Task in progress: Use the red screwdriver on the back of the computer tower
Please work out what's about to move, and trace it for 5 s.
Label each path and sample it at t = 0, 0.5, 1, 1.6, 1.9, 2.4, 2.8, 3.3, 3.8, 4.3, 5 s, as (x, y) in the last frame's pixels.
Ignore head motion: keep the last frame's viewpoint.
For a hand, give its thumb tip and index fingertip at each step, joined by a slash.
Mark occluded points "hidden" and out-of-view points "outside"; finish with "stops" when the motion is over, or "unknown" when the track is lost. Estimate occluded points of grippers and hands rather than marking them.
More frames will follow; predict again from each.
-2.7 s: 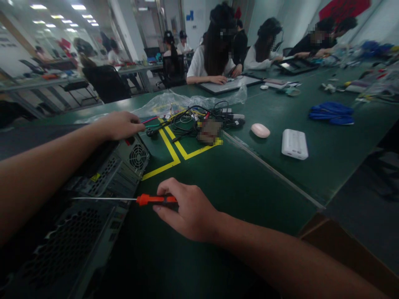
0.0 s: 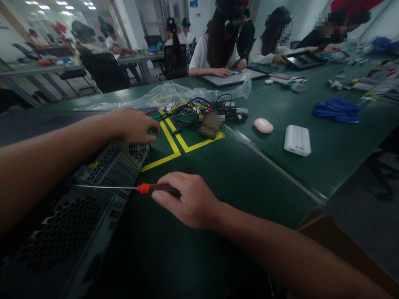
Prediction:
right hand: (151, 196)/(155, 194) (153, 200)/(160, 191) (153, 200)/(159, 192) (152, 200)/(159, 191) (152, 200)/(159, 192) (150, 198)/(155, 193) (149, 206)/(153, 190) (154, 200)/(157, 192) (154, 200)/(157, 193) (153, 201)/(156, 193) (149, 204)/(152, 188)

